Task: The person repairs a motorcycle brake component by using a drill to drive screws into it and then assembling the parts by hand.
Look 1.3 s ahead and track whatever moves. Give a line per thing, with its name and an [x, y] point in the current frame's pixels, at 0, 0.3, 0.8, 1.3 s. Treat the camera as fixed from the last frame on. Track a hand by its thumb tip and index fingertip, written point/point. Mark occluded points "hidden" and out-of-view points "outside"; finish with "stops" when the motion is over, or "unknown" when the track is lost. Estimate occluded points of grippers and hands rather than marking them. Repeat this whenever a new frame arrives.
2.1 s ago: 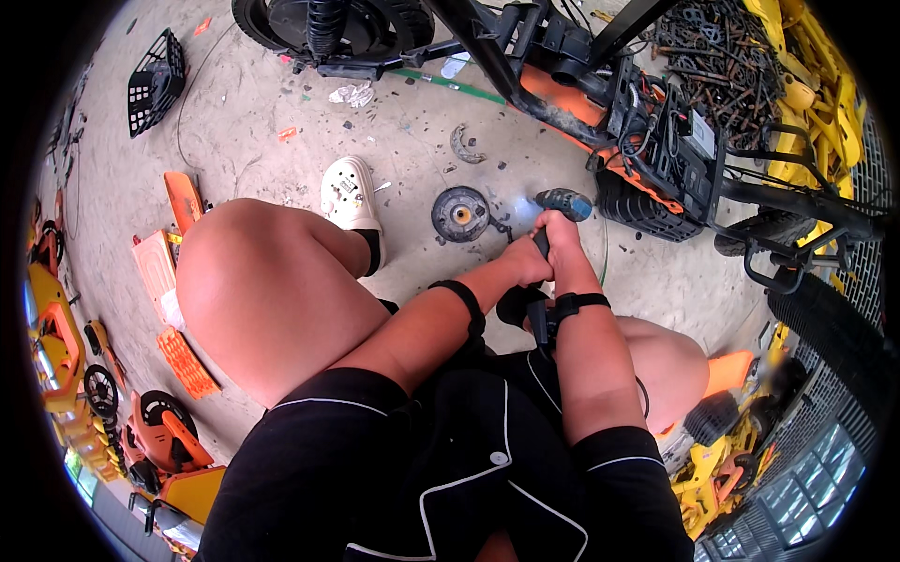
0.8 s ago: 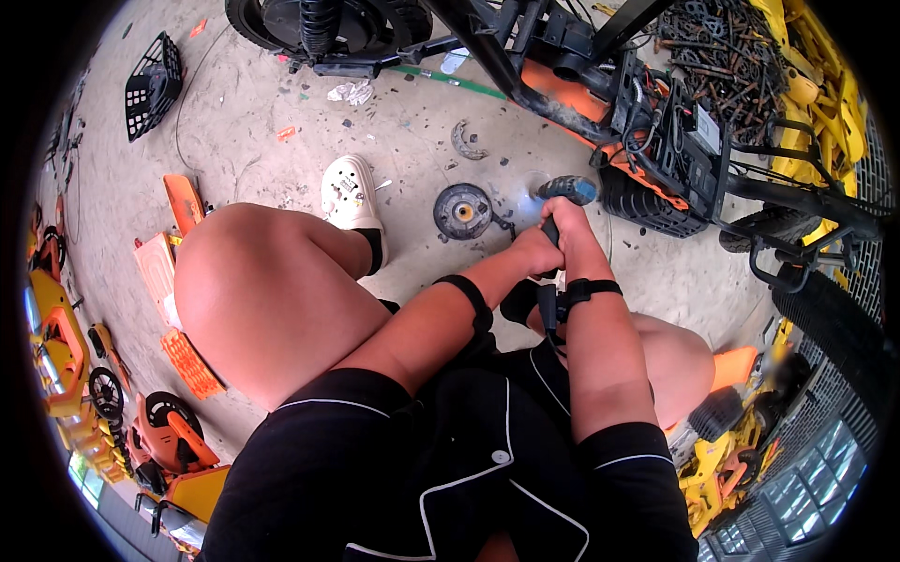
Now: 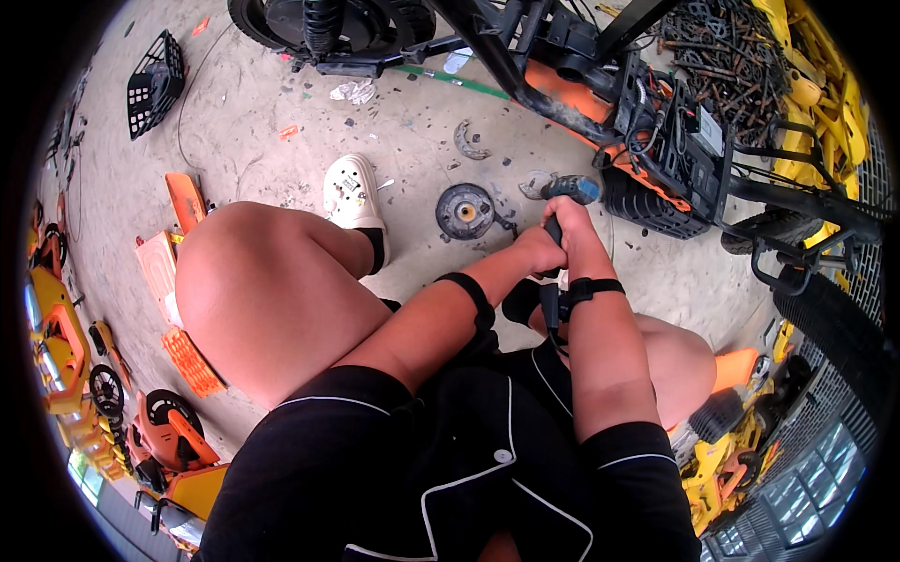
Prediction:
blue and black cordless drill: [565, 202] [567, 208] [565, 212] [588, 240]
left hand: [568, 267]/[554, 257] [566, 270]/[550, 263] [562, 271]/[550, 261] [517, 175]/[510, 183]
right hand: [546, 207]/[546, 211] [548, 212]/[547, 213] [546, 217]/[546, 217] [572, 241]/[560, 233]

